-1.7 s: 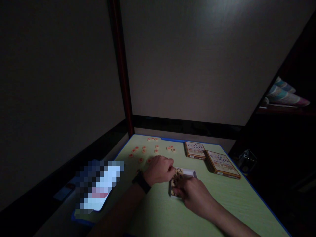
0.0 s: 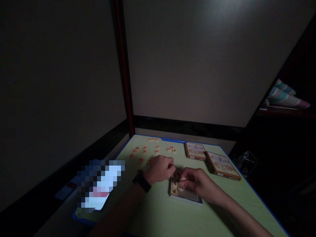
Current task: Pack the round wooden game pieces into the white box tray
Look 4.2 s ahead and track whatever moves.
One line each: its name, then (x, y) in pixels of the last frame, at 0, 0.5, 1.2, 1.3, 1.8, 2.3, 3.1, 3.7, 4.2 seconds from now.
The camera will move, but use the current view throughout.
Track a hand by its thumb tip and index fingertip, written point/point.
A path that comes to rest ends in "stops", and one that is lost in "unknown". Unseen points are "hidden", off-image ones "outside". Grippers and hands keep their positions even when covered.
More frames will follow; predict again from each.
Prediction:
round wooden piece with black character: (183, 180) (176, 190) stops
left hand: (170, 166)/(170, 171) (171, 167)/(170, 172) (171, 167)/(170, 172) (172, 167)/(170, 171) (171, 167)/(170, 170) (170, 167)/(169, 172) (173, 183)/(168, 182) (150, 148)/(149, 152) (139, 174)/(140, 172)
right hand: (178, 184)/(180, 184) (174, 193)/(174, 198) (180, 195)/(176, 200) (182, 194)/(176, 195) (191, 191)/(186, 190) (190, 191)/(185, 188) (191, 189)/(188, 184) (188, 190)/(189, 188) (187, 191)/(189, 188)

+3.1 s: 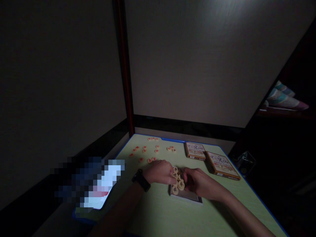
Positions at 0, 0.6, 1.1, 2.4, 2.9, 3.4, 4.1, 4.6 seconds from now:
round wooden piece with black character: hidden (139, 171) (140, 170) (171, 158) (180, 167) (178, 166) stops
round wooden piece with black character: (173, 150) (173, 150) (173, 150) (174, 149) (191, 168) (191, 182) (189, 193) (186, 192)
left hand: (173, 182)/(168, 182) (150, 147)/(149, 152) (139, 173)/(140, 171) (170, 159)/(174, 157) (181, 170)/(182, 167) (179, 169)/(179, 167) stops
right hand: (191, 189)/(188, 184) (188, 190)/(188, 188) (187, 191)/(189, 188) (177, 151)/(175, 148) (191, 171)/(188, 166) (193, 188)/(190, 188) (198, 196)/(192, 197) (195, 197)/(190, 190)

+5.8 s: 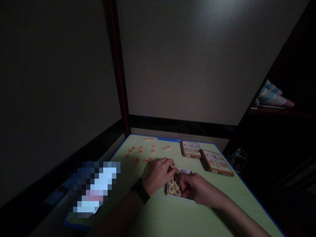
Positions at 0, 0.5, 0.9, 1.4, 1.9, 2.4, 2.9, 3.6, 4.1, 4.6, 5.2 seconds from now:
round wooden piece with black character: (173, 165) (176, 167) (182, 177) (178, 191) stops
left hand: (174, 168)/(174, 165) (177, 172)/(175, 168) (184, 184)/(183, 178) (168, 176)/(165, 186) (168, 180)/(164, 192) (168, 181)/(164, 192) (166, 173)/(163, 178) (144, 151)/(141, 148) (150, 155)/(147, 149) (156, 158)/(153, 151) (153, 150)/(154, 144)
right hand: (187, 195)/(184, 192) (181, 181)/(186, 181) (180, 176)/(185, 173) (179, 193)/(184, 190) (177, 191)/(184, 190) (176, 185)/(183, 190) (180, 175)/(185, 183) (165, 144)/(162, 141) (151, 141)/(148, 138) (148, 138)/(147, 139) (151, 140)/(149, 139)

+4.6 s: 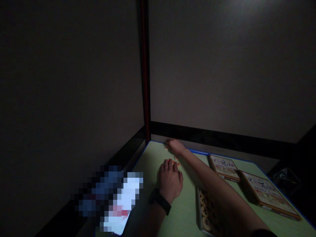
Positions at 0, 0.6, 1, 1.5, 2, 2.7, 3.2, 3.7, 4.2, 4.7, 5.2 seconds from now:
round wooden piece with red character: (168, 147) (172, 148) (198, 169) (214, 184) (215, 191) (213, 191) (222, 186) (219, 202) (218, 202) (220, 201) (216, 200)
round wooden piece with red character: (166, 147) (170, 149) (196, 171) (203, 182) (210, 189) (212, 194) (221, 187) hidden hidden hidden hidden
left hand: (180, 173)/(176, 163) (177, 164)/(177, 156) (196, 168)/(197, 168) (202, 174)/(202, 182) (213, 186)/(210, 188) (214, 190)/(211, 186) (211, 185)/(207, 180) (199, 183)/(200, 181) (198, 186)/(202, 187) (200, 187)/(204, 189) (199, 188)/(203, 189)
right hand: (169, 147)/(167, 147) (174, 151)/(171, 149) (196, 171)/(193, 166) (211, 186)/(207, 181) (209, 192)/(208, 187) (210, 192)/(209, 185) (223, 191)/(219, 181) (225, 203)/(223, 206) (224, 205)/(222, 206) (224, 203)/(221, 201) (220, 204)/(212, 196)

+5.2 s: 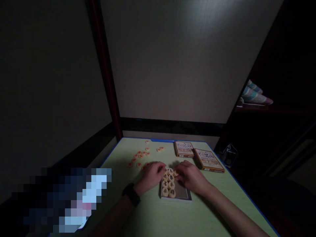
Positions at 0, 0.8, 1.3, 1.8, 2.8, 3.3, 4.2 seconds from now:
round wooden piece with red character: (130, 165) (130, 165) (130, 165) hidden hidden hidden (144, 149)
left hand: (163, 169)/(167, 169) (164, 169)/(167, 169) (152, 157)/(155, 156) (136, 155)/(135, 157) (133, 156)/(136, 157) (143, 152)/(146, 152) (150, 151)/(147, 146)
right hand: (179, 176)/(173, 172) (177, 175)/(174, 173) (181, 172)/(176, 170) (181, 165)/(176, 164) (149, 149)/(148, 151) (151, 148)/(147, 145) (146, 145)/(145, 146)

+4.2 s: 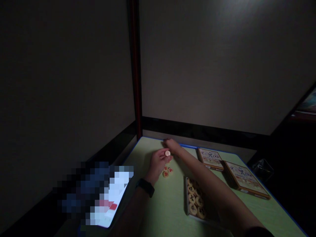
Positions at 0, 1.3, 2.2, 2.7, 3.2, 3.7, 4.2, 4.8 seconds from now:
round wooden piece with red character: (168, 153) (185, 170) (187, 170) (199, 184) (210, 185) (203, 186) stops
round wooden piece with red character: (165, 144) (202, 188) (202, 188) (203, 188) (204, 189) hidden hidden hidden
left hand: (173, 156)/(169, 150) (186, 172)/(188, 169) (187, 174)/(189, 167) (204, 192)/(198, 181) (200, 187)/(196, 176) (190, 175)/(191, 173) stops
right hand: (166, 148)/(164, 148) (211, 191)/(209, 192) (212, 190)/(208, 186) (203, 190)/(196, 179) (211, 190)/(208, 186) (212, 192)/(206, 187) (212, 192)/(206, 183) (213, 191)/(208, 186)

